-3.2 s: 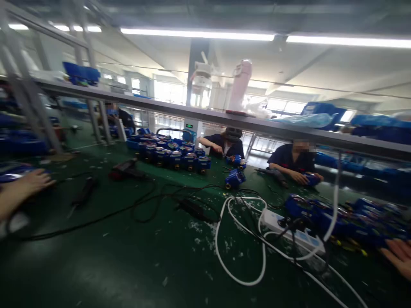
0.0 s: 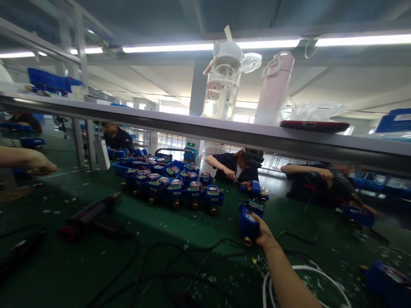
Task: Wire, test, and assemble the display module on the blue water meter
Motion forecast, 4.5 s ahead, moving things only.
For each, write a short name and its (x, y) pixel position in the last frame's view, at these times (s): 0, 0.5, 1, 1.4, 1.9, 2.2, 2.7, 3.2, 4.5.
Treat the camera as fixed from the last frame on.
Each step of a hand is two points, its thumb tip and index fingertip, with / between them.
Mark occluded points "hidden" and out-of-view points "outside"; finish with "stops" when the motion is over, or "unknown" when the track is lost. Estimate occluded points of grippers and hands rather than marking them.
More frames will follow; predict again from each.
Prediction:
blue water meter with display module: (250, 220) (267, 215) hidden hidden hidden hidden hidden hidden hidden
right hand: (251, 213)/(246, 216) (269, 216)/(268, 212) outside unknown

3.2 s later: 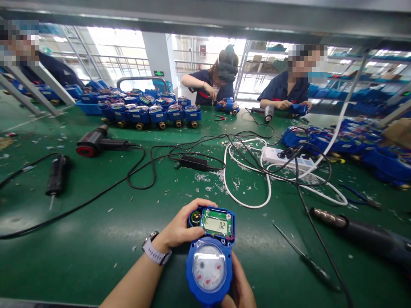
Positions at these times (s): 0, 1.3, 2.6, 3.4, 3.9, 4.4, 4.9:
blue water meter with display module: (211, 254) (214, 256) (228, 252) (241, 259) (241, 275) (242, 270) (243, 275)
left hand: (205, 233)/(214, 206) (205, 225)/(214, 208) (209, 252)/(207, 216) (240, 276)/(234, 213) outside/(240, 221) (249, 302)/(240, 213) (245, 303)/(249, 216)
right hand: (219, 289)/(222, 248) (238, 275)/(231, 245) (239, 254)/(259, 228) (237, 287)/(259, 244) outside/(253, 240) outside/(255, 237) outside/(248, 238)

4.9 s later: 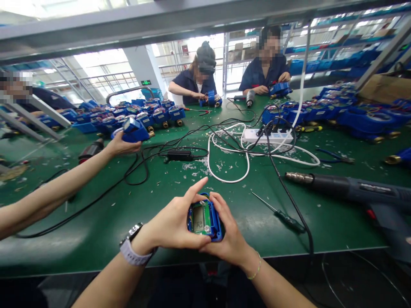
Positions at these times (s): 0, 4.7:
blue water meter with display module: (205, 220) (188, 229)
left hand: (206, 237)/(207, 178) (203, 205)/(195, 170)

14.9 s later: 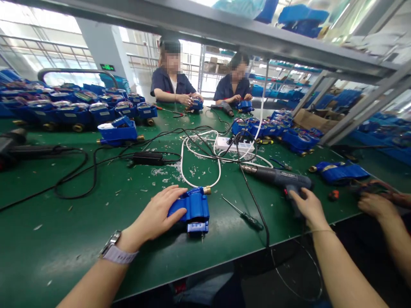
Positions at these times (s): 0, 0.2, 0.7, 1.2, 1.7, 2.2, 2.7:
blue water meter with display module: (191, 209) (196, 208) (199, 209) (198, 210) (201, 212) (198, 206) (197, 211)
left hand: (185, 209)/(187, 191) (190, 210)/(188, 192) (197, 218)/(190, 192) (195, 216)/(189, 192) (199, 218)/(193, 192) (196, 205)/(191, 186) (195, 211)/(193, 190)
right hand: (289, 189)/(296, 187) (251, 206)/(261, 192) (202, 228)/(209, 219) (200, 232)/(209, 225) (200, 233)/(216, 214) (206, 231)/(212, 218) (208, 242)/(205, 229)

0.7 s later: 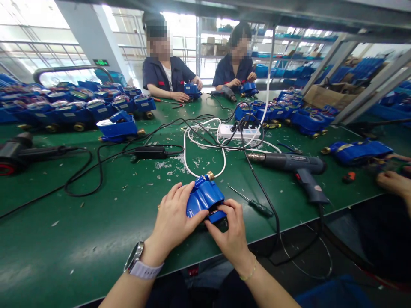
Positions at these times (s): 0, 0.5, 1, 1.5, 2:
left hand: (203, 208)/(195, 182) (202, 206)/(193, 183) (206, 208)/(198, 182) (201, 195)/(195, 177) (201, 201)/(197, 180)
right hand: (209, 217)/(216, 208) (208, 221)/(216, 214) (207, 223)/(223, 203) (213, 220)/(218, 207) (216, 230)/(212, 218)

